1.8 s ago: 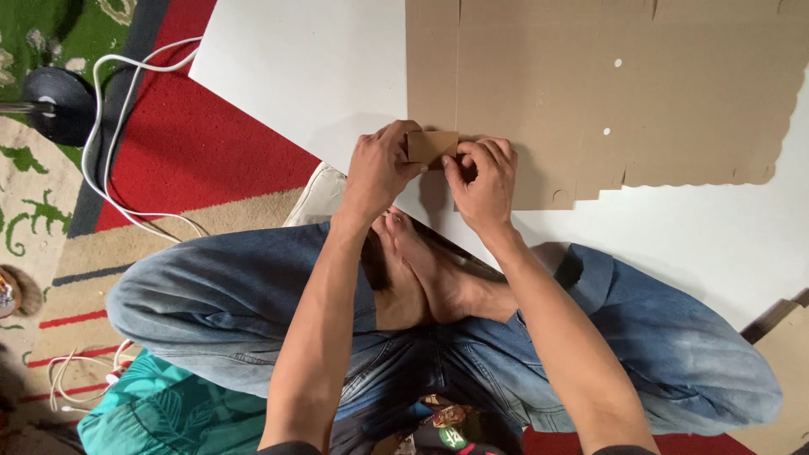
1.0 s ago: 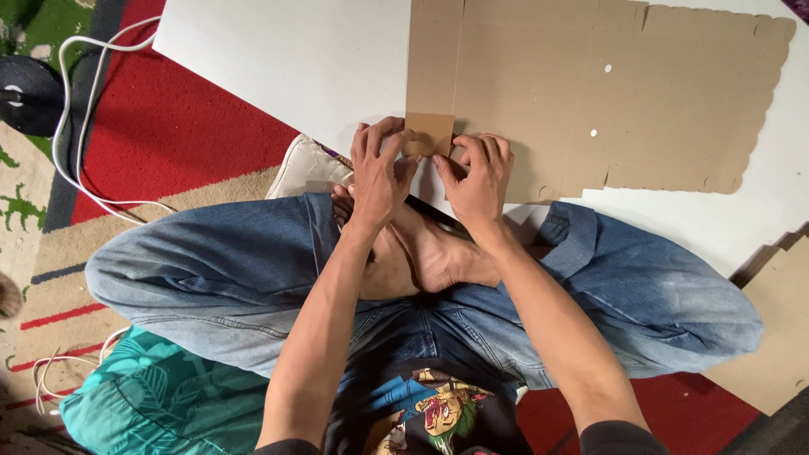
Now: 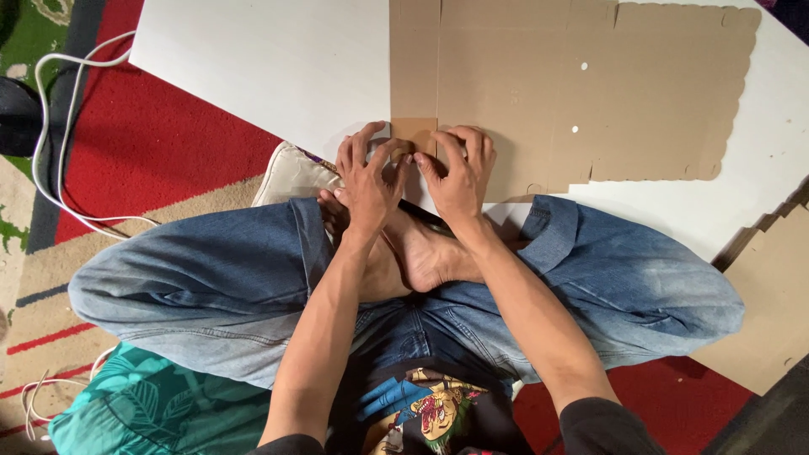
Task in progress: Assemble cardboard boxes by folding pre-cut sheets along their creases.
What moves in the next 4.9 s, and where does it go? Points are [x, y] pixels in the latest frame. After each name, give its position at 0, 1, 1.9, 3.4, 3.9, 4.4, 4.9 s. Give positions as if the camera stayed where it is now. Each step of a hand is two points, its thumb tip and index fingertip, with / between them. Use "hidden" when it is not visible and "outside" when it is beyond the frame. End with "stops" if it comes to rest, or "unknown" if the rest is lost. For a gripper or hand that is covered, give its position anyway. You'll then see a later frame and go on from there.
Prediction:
left hand: [410, 155]/[404, 144] [393, 156]/[405, 142] [409, 157]/[404, 142] [408, 156]/[406, 143] [399, 162]/[407, 142] [393, 164]/[407, 142] [401, 163]/[405, 144]
right hand: [415, 151]/[434, 136] [426, 153]/[431, 137] [416, 155]/[432, 137] [414, 156]/[430, 136] [429, 155]/[428, 133] [432, 155]/[429, 137] [424, 159]/[427, 138]

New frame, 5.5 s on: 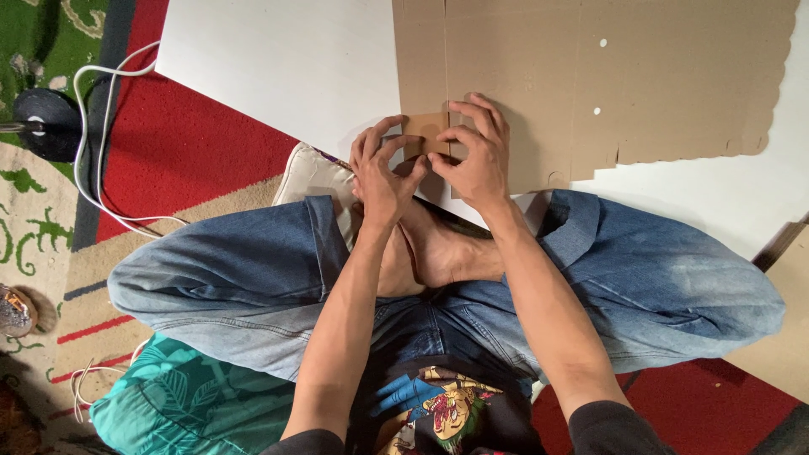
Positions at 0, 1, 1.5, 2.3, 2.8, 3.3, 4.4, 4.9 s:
pre-cut brown cardboard box sheet: [584, 78] [584, 78] [586, 80] [584, 81] [583, 85] [575, 105] [578, 101] [580, 97]
left hand: [424, 160]/[419, 138] [407, 166]/[419, 142] [417, 162]/[419, 140] [413, 161]/[415, 142] [413, 161]/[413, 140] [409, 171]/[415, 146] [411, 162]/[415, 142] [411, 163]/[416, 141]
right hand: [431, 155]/[441, 141] [447, 155]/[444, 139] [437, 157]/[443, 137] [536, 245]/[553, 220] [477, 255]/[525, 242] [483, 231]/[525, 231] [506, 221]/[541, 217] [488, 238]/[527, 229]

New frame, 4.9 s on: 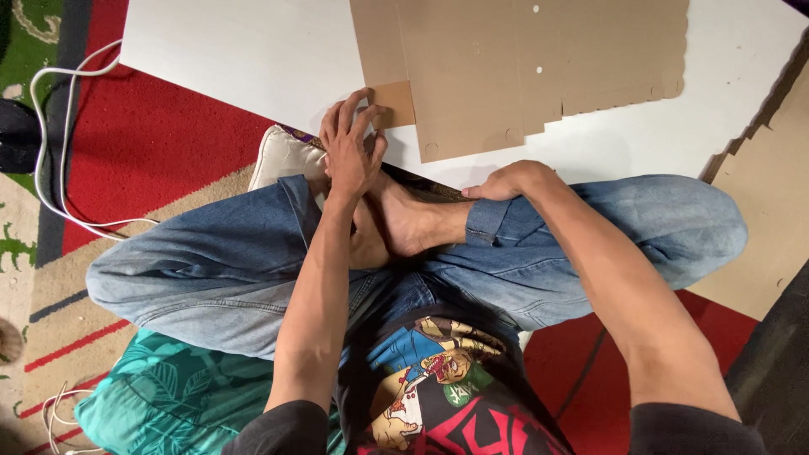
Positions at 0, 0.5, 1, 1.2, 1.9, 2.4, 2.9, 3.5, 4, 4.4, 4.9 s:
pre-cut brown cardboard box sheet: [522, 56] [523, 56] [520, 43] [519, 43] [518, 45] [518, 44] [519, 46] [517, 47] [498, 51] stops
left hand: [379, 133]/[382, 112] [376, 133]/[384, 113] [388, 131]/[380, 118] [389, 129]/[380, 118] [369, 137]/[382, 115] [384, 133]/[386, 115] [385, 135]/[385, 115] [369, 143]/[383, 120] [369, 159]/[376, 134] [374, 152]/[376, 134] [384, 149]/[374, 136]
right hand: [458, 195]/[493, 188] [436, 184]/[459, 187] [398, 126]/[402, 104] [397, 126]/[402, 104] [412, 127]/[402, 109] [401, 130]/[404, 111] [401, 132]/[405, 112] [412, 129]/[403, 111] [403, 145]/[394, 126] [398, 145]/[396, 126] [392, 148]/[399, 128]

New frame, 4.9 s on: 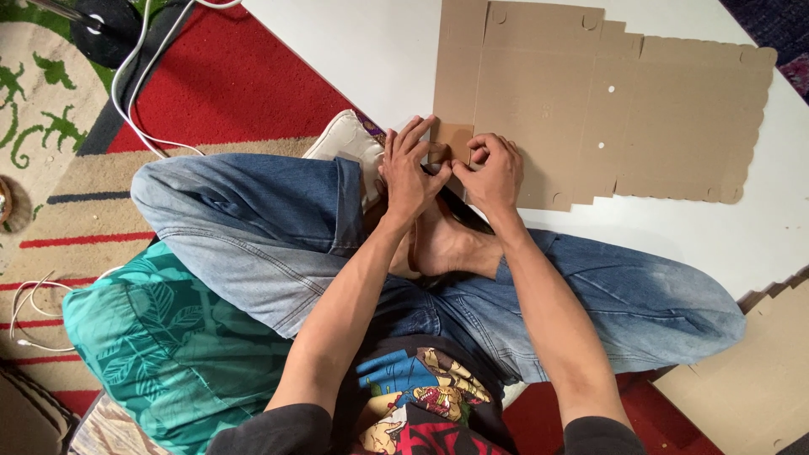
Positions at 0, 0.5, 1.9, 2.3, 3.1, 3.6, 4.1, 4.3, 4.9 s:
left hand: [448, 164]/[444, 149] [447, 166]/[445, 150] [429, 158]/[437, 151] [430, 153]/[439, 149] [432, 151]/[437, 127] [428, 140]/[441, 128] [430, 156]/[439, 123] [437, 157]/[438, 123] [453, 159]/[438, 124]
right hand: [455, 166]/[469, 150] [460, 165]/[469, 158] [473, 157]/[470, 151] [472, 158]/[470, 151] [474, 154]/[479, 136] [477, 148]/[476, 129] [473, 159]/[478, 126] [469, 160]/[478, 127] [461, 161]/[479, 130]

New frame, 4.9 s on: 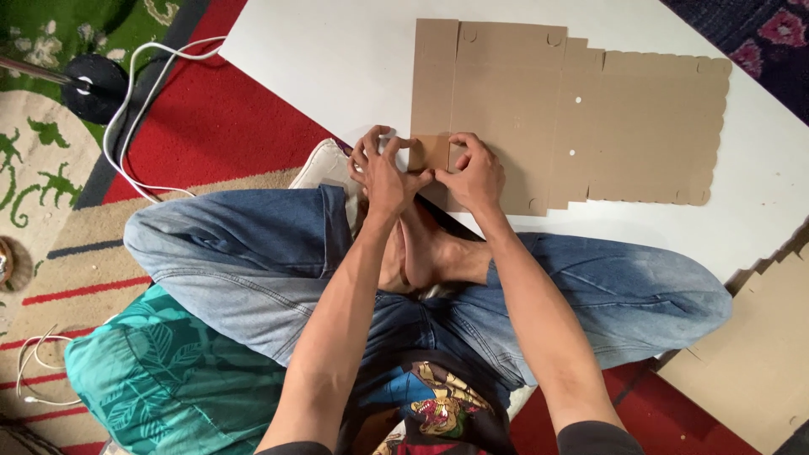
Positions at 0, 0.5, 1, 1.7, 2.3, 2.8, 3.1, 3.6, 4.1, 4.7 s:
left hand: [430, 174]/[412, 143] [431, 175]/[412, 143] [419, 175]/[411, 141] [408, 175]/[412, 140] [423, 175]/[412, 144] [431, 175]/[411, 148] [419, 176]/[412, 144] [408, 175]/[411, 143] [427, 174]/[412, 146] [417, 177]/[414, 147]

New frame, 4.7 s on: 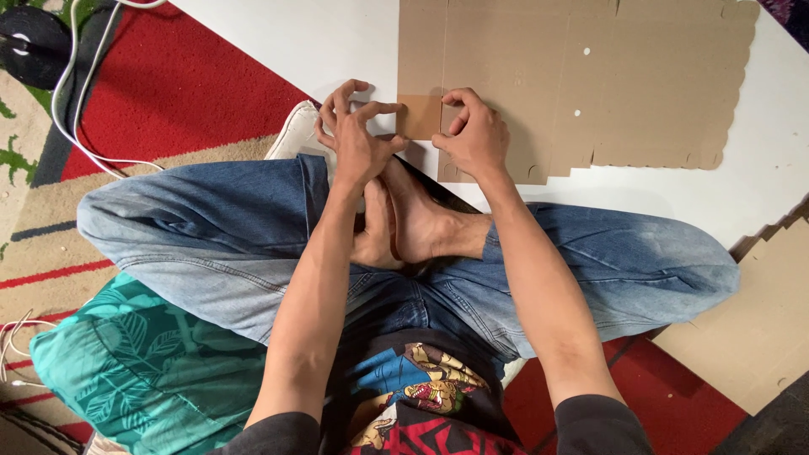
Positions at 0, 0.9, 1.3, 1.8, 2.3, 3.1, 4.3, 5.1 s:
left hand: [406, 146]/[402, 111] [401, 144]/[402, 113] [405, 143]/[401, 117] [423, 142]/[401, 116] [401, 147]/[401, 114] [414, 144]/[400, 116] [397, 144]/[402, 112] [413, 142]/[401, 116]
right hand: [441, 140]/[445, 107] [408, 136]/[445, 107] [421, 139]/[445, 105] [433, 139]/[445, 106] [447, 141]/[444, 106] [426, 140]/[444, 106] [448, 141]/[444, 106] [420, 140]/[444, 106]

